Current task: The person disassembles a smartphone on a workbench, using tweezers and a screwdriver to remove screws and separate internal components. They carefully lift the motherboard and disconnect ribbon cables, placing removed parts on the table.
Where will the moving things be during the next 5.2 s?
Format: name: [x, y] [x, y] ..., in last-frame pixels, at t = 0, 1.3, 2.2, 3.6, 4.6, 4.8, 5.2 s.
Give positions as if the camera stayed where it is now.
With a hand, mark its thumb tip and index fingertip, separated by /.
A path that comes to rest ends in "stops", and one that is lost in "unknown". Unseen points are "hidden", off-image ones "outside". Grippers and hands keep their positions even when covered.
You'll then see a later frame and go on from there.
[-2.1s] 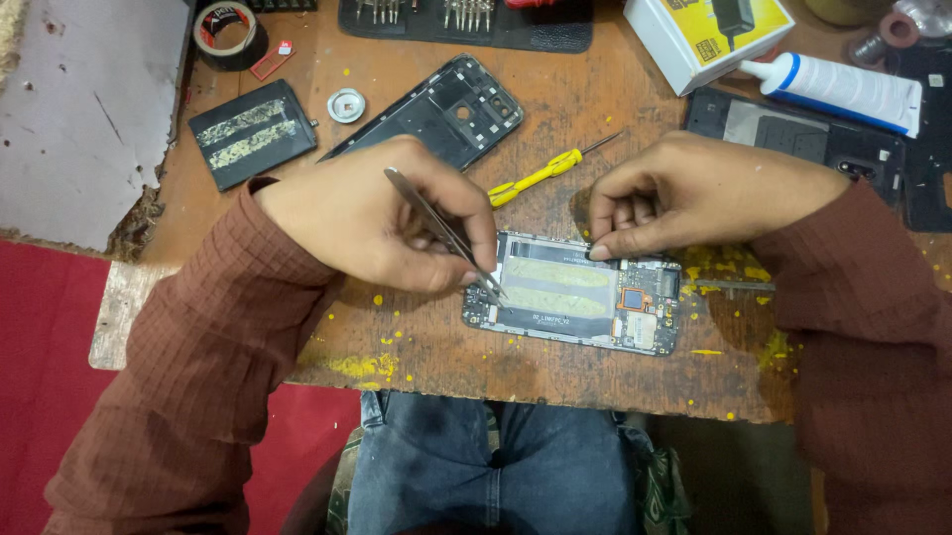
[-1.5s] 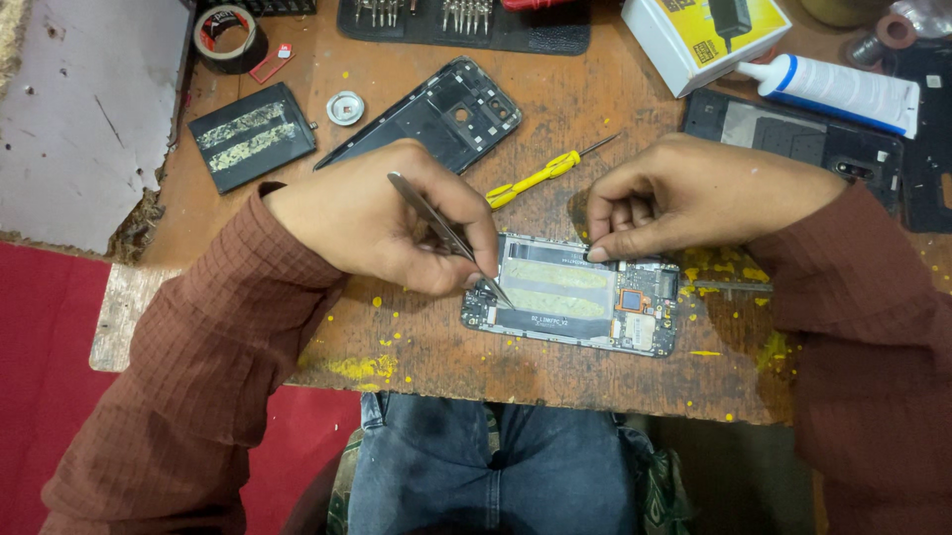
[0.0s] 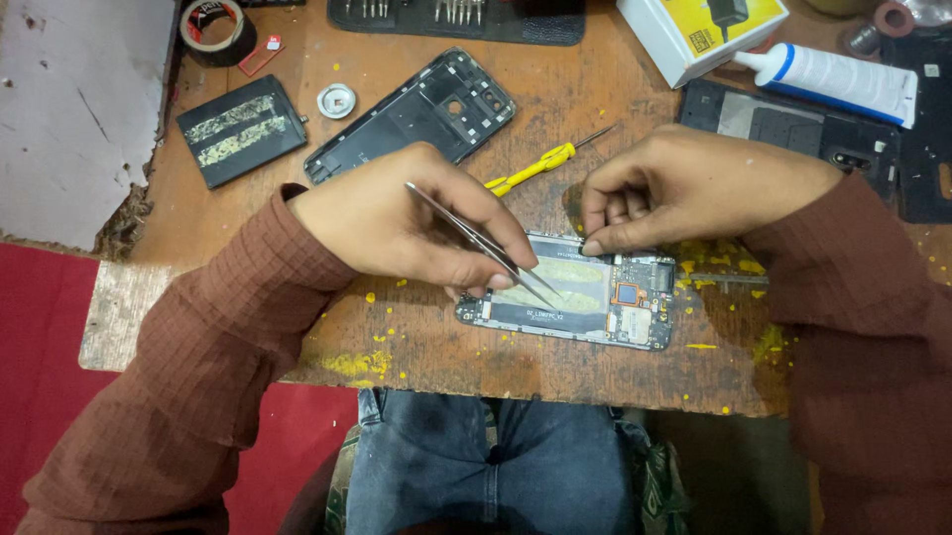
metal tweezers: [480, 244] [485, 250] [503, 247] [301, 107] [339, 138] stops
left hand: [491, 285]/[523, 265] [498, 287]/[528, 275] [517, 279]/[541, 266] [349, 132]/[355, 115] [385, 174]/[398, 161] stops
right hand: [589, 257]/[595, 243] [590, 259]/[593, 243] [588, 259]/[593, 243] [587, 258]/[590, 243] [584, 259]/[585, 243] [587, 252]/[583, 241] [583, 201]/[581, 231]

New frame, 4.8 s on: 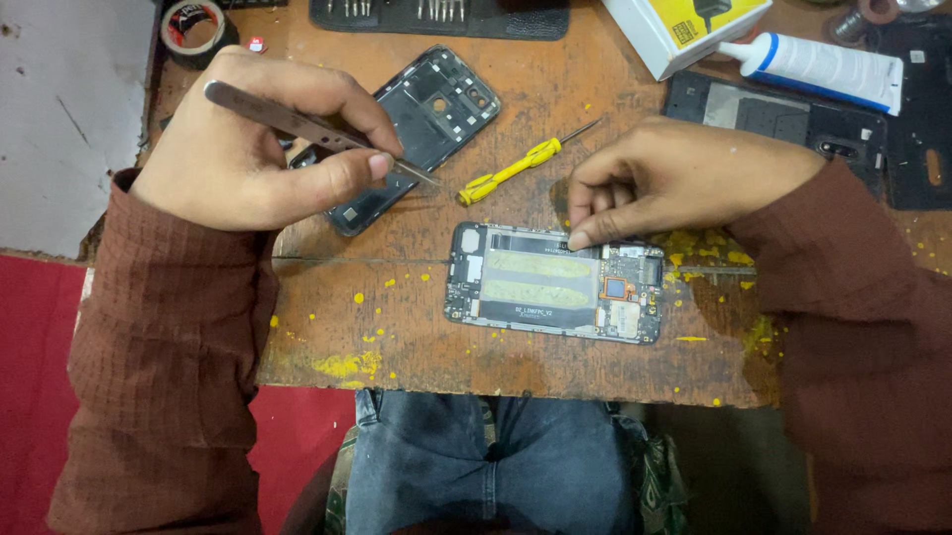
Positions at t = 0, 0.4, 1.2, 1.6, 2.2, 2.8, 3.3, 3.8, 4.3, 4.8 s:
metal tweezers: [320, 134] [320, 134] [482, 203] [593, 243] [535, 279] [551, 267] [581, 262] [611, 315] stops
opened smartphone with exposed motherboard: [555, 282] [555, 282] [555, 282] [555, 282] [555, 282] [577, 280] [586, 284] [581, 293] stops
left hand: [375, 166]/[383, 154] [376, 168]/[385, 153] [514, 231]/[528, 228] [567, 285]/[581, 262] [546, 290]/[586, 278] [559, 300]/[598, 274] [577, 281]/[614, 286] [599, 371]/[624, 314] [604, 373]/[623, 318] [601, 362]/[613, 315]
right hand: [578, 246]/[574, 234] [573, 194]/[573, 224] [607, 137]/[580, 216] [578, 158]/[581, 215] [588, 231]/[584, 220] [598, 266]/[581, 230] [596, 250]/[578, 225] [594, 236]/[556, 220] stops

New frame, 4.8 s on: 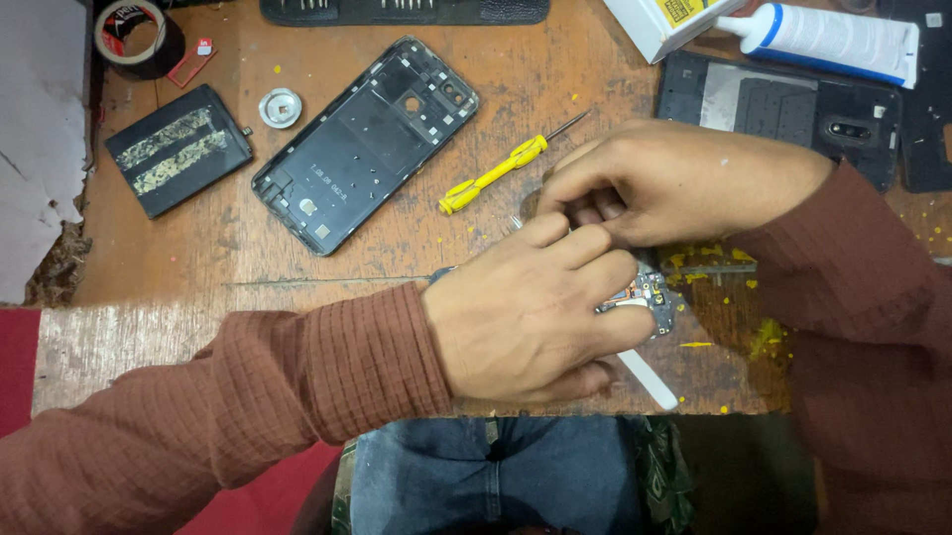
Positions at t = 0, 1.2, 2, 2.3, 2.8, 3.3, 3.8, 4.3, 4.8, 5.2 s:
metal tweezers: [610, 336] [605, 334] [588, 354] [466, 315] [508, 221] [522, 269] [518, 274] [504, 282] [504, 290] [504, 293]
left hand: [597, 389]/[609, 338] [602, 388]/[621, 346] [648, 369]/[614, 305] [569, 328]/[541, 282] [576, 269]/[572, 238] [544, 316]/[572, 287] [537, 306]/[571, 286] [527, 306]/[550, 294] [522, 308]/[539, 298] [519, 315]/[537, 302]
right hand: [591, 241]/[537, 225] [595, 238]/[541, 222] [592, 234]/[536, 212] [579, 265]/[552, 240] [614, 249]/[577, 239] [651, 262]/[583, 237] [654, 260]/[618, 235] [642, 243]/[625, 217] [639, 242]/[652, 217] [644, 235]/[643, 215]

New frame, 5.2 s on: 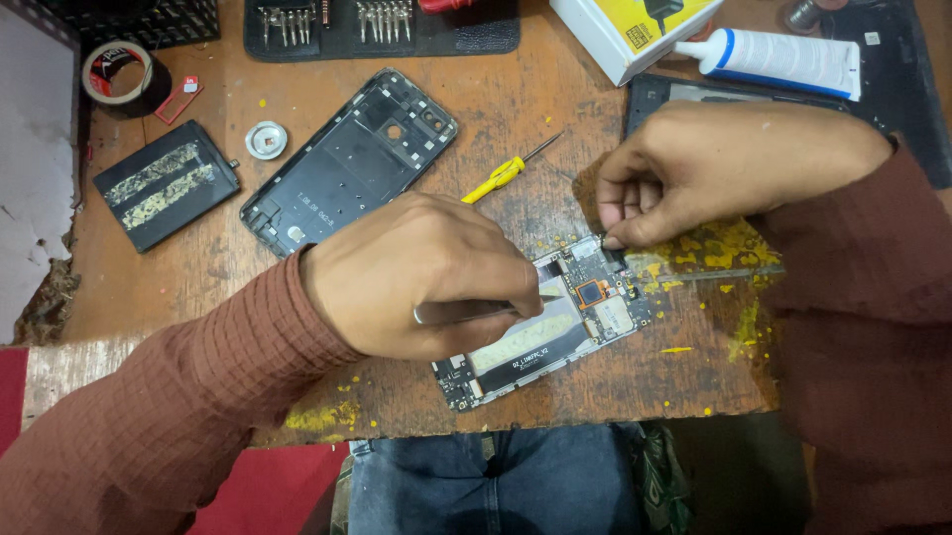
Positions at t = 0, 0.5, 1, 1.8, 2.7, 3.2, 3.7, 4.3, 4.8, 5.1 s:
metal tweezers: [485, 306] [482, 307] [482, 309] [483, 313] [478, 313] [476, 313] [474, 314] [475, 316] [476, 314] [500, 330]
left hand: [501, 326]/[517, 312] [500, 323]/[520, 309] [498, 322]/[518, 309] [499, 324]/[525, 309] [497, 325]/[515, 308] [490, 322]/[514, 310] [484, 325]/[508, 310] [485, 327]/[509, 312] [487, 326]/[516, 312] [541, 327]/[573, 310]
right hand: [616, 248]/[613, 230] [626, 239]/[624, 232] [623, 241]/[630, 230] [612, 255]/[624, 241] [619, 241]/[604, 232] [618, 237]/[614, 231] [626, 221]/[615, 220] [599, 248]/[590, 247] [595, 255]/[576, 246] [576, 257]/[592, 220]

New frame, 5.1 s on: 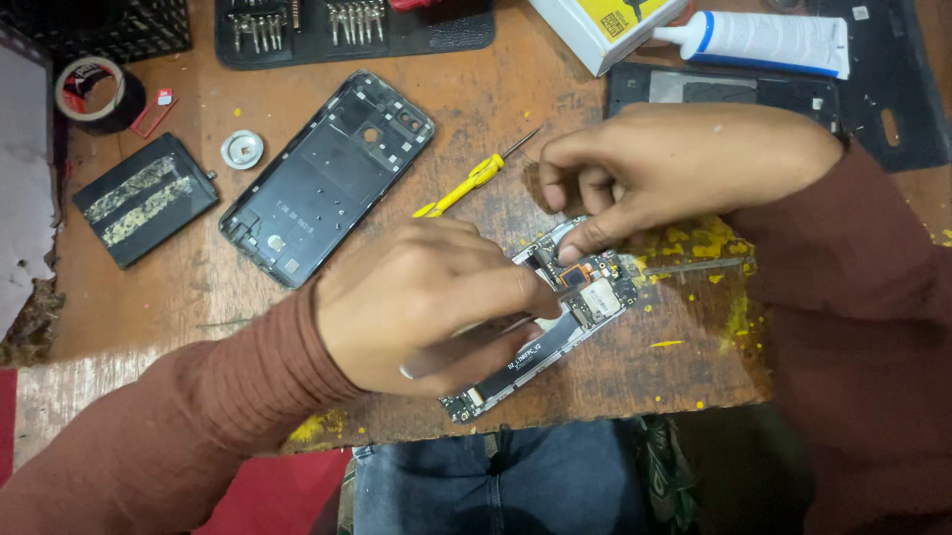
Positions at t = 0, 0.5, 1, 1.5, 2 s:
metal tweezers: [479, 336] [548, 340] [584, 382] [582, 371] [557, 393]
opened smartphone with exposed motherboard: [527, 321] [526, 315] [523, 310] [517, 313] [519, 289]
left hand: [521, 331]/[551, 314] [563, 344]/[580, 316] [562, 419]/[591, 386] [537, 443]/[572, 390] [529, 454]/[539, 418]
right hand: [560, 254]/[575, 215] [575, 264]/[614, 250] [542, 269]/[529, 217] [561, 272]/[560, 250] [580, 257]/[603, 258]

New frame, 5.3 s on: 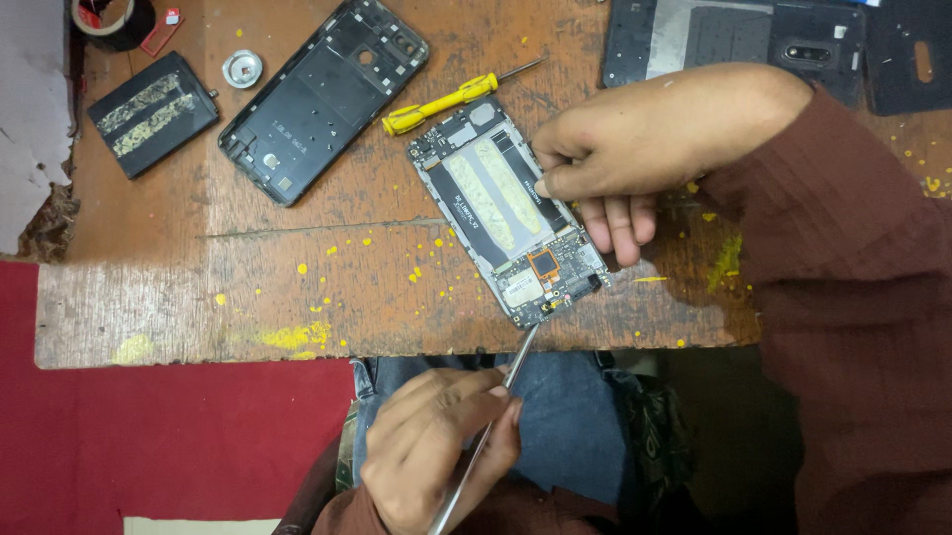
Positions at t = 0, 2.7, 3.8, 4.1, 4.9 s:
metal tweezers: [485, 431] [495, 418] [494, 405] [510, 411] [499, 433]

